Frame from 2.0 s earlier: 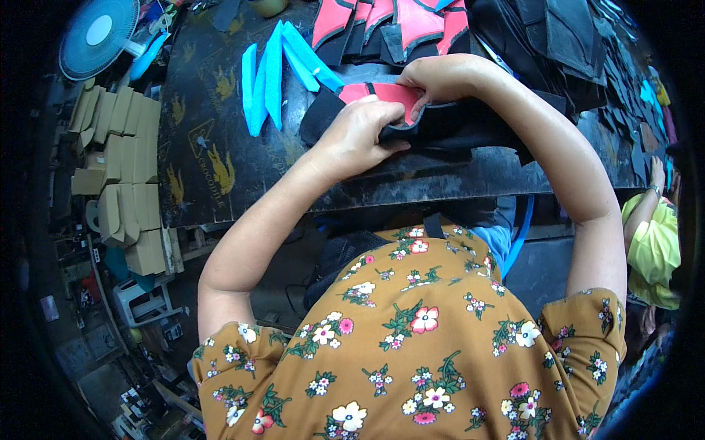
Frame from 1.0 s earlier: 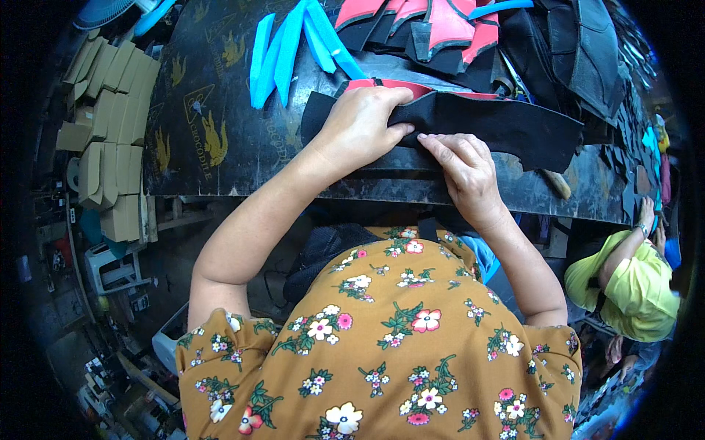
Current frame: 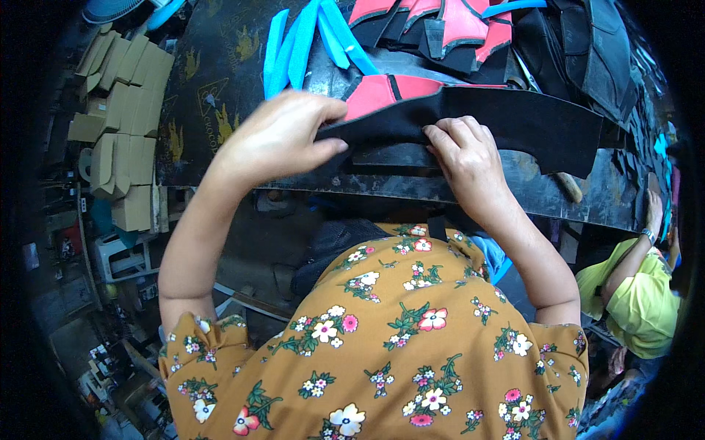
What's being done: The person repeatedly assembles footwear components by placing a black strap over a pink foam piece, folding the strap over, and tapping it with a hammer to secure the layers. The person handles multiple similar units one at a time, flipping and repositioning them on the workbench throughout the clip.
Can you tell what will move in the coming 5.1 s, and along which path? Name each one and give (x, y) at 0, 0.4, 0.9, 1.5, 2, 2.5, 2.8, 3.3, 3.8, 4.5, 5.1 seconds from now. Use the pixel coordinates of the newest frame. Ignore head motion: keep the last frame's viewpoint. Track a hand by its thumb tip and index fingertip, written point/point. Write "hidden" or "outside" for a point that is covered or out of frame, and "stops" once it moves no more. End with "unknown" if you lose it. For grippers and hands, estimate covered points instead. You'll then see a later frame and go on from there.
black shoe upper with pink lining: (443, 113) (445, 109) (445, 109) (445, 104) (446, 106) (451, 103) (452, 100) stops
left hand: (335, 149)/(331, 120) (371, 121)/(362, 76) (399, 162)/(404, 155) (397, 138)/(402, 106) (403, 116)/(405, 86) (407, 118)/(406, 85) (398, 125)/(395, 105) (406, 131)/(413, 121) (402, 116)/(403, 90) (396, 120)/(395, 93) (391, 120)/(385, 90)
right hand: (441, 151)/(431, 131) (439, 149)/(431, 130) (437, 151)/(432, 136) (434, 142)/(431, 130) (439, 145)/(425, 125) (428, 145)/(416, 121) (435, 142)/(422, 124) (442, 143)/(435, 132) (437, 144)/(425, 126) (428, 141)/(415, 119) (427, 141)/(410, 120)

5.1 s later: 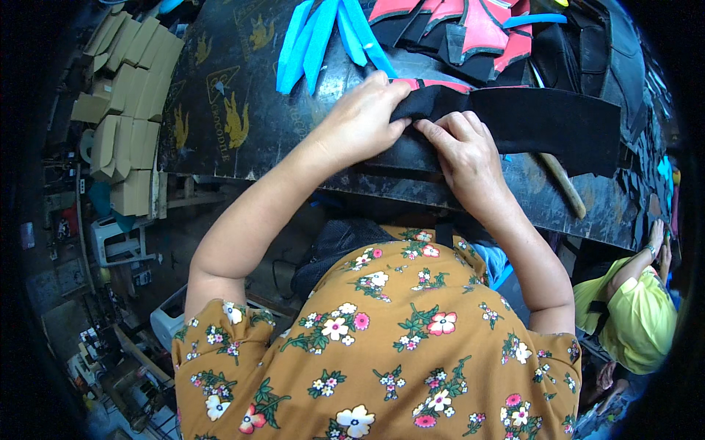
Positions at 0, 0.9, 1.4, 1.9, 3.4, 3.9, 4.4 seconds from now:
black shoe upper with pink lining: (471, 107) (488, 130) (488, 128) (488, 129) (472, 105) (453, 115) (469, 111)
left hand: (405, 122)/(400, 91) (395, 95)/(383, 83) (398, 96)/(388, 78) (393, 96)/(374, 76) (445, 155)/(455, 134) (363, 122)/(356, 102) (430, 114)/(445, 82)
right hand: (440, 147)/(424, 124) (443, 156)/(424, 133) (403, 149)/(411, 131) (404, 143)/(406, 135) (476, 136)/(476, 115) (469, 153)/(461, 134) (468, 156)/(459, 137)

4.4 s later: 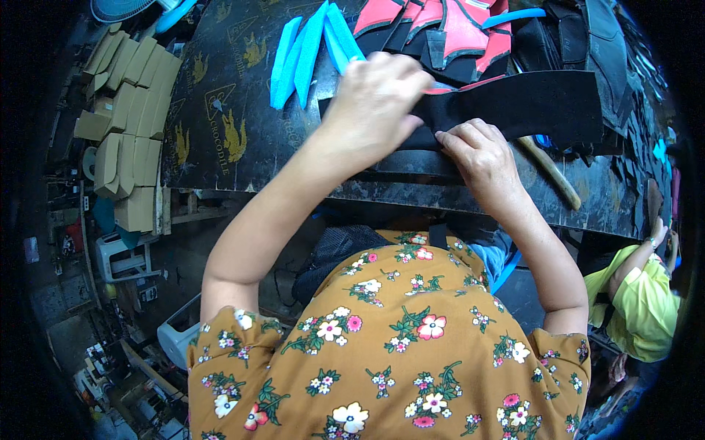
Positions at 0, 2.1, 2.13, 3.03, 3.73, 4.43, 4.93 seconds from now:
black shoe upper with pink lining: (452, 112) (448, 108) (450, 103) (454, 95) (442, 108) (435, 134) (419, 153)
hammer with wooden handle: (544, 163) (476, 150) (477, 143) (474, 161) (481, 146) (486, 136) (489, 129)
left hand: (414, 119)/(425, 86) (431, 100)/(424, 97) (431, 99)/(424, 95) (430, 81)/(423, 78) (407, 100)/(408, 97) (406, 159)/(422, 143) (390, 157)/(395, 149)
right hand: (454, 156)/(445, 139) (490, 190)/(496, 164) (494, 185)/(501, 160) (490, 199)/(498, 184) (493, 187)/(504, 178) (494, 172)/(506, 166) (501, 166)/(510, 153)

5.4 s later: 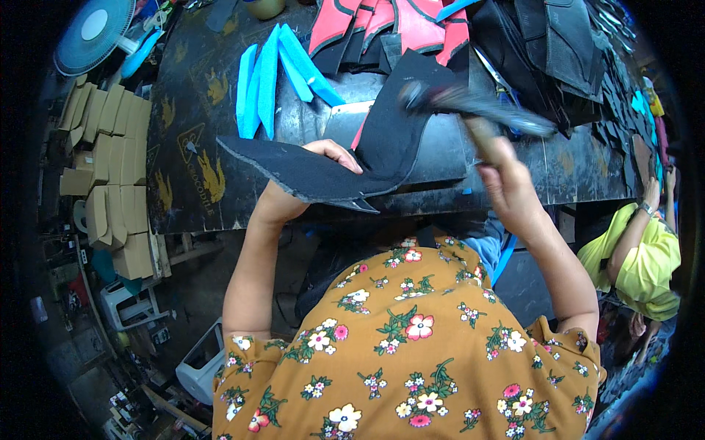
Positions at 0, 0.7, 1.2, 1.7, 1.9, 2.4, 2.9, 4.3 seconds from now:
black shoe upper with pink lining: (374, 178) (361, 172) (278, 148) (366, 175) (366, 175) (364, 173) (357, 86) outside
hammer with wooden handle: (479, 126) (455, 136) (490, 112) (470, 142) (510, 100) (467, 149) (491, 119) (504, 137)
left hand: (346, 177)/(349, 168) (330, 175)/(329, 165) (254, 148)/(268, 139) (373, 154)/(370, 147) (373, 157)/(369, 149) (374, 145)/(375, 140) (310, 31)/(306, 28) (337, 69)/(337, 53)
right hand: (476, 162)/(481, 145) (474, 158)/(483, 145) (502, 147)/(507, 141) (488, 159)/(493, 146) (497, 150)/(504, 141) (481, 171)/(492, 162) (496, 162)/(492, 140) unknown

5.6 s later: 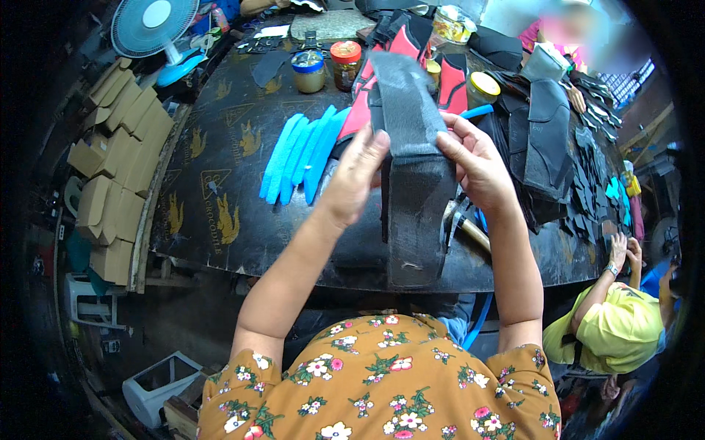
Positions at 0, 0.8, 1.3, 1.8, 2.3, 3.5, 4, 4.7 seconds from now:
black shoe upper with pink lining: (416, 165) (390, 178) (386, 215) (385, 215) (386, 228) (386, 228) (386, 221) (391, 199)
blue foam strip: (324, 150) (324, 150) (327, 133) (313, 101) (395, 207) (390, 217) (389, 217) hidden
left hand: (380, 130)/(384, 113) (382, 136)/(389, 122) (319, 162)/(313, 146) (302, 124)/(298, 109) (371, 210)/(383, 186) (364, 215)/(370, 202) (372, 224)/(373, 218) (373, 198)/(372, 193)
right hand: (438, 132)/(432, 111) (460, 239)/(437, 221) (373, 284)/(354, 253) (377, 286)/(362, 248) (414, 220)/(403, 192) (416, 219)/(403, 207) (410, 223)/(404, 217) (412, 213)/(407, 200)

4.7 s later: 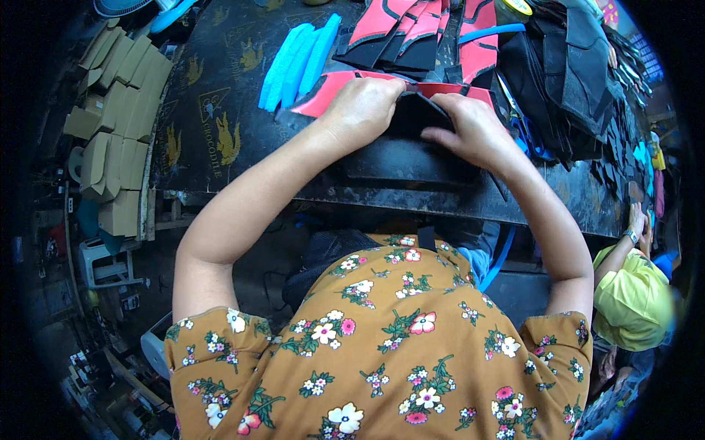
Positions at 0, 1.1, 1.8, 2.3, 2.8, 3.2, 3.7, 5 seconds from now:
black shoe upper with pink lining: (412, 108) (413, 124) (411, 122) (415, 114) (422, 110) (395, 104) (392, 100) (405, 111)
left hand: (392, 104)/(391, 99) (388, 137)/(401, 117) (391, 135)/(394, 121) (393, 123)/(394, 112) (397, 114)/(405, 97) (332, 96)/(346, 81) (383, 137)/(394, 127) (376, 139)/(389, 128)
right hand: (437, 124)/(431, 109) (436, 137)/(426, 118) (426, 139)/(424, 124) (420, 124)/(422, 104) (413, 130)/(413, 103) (393, 125)/(408, 94) (398, 121)/(404, 99) (477, 142)/(475, 131)

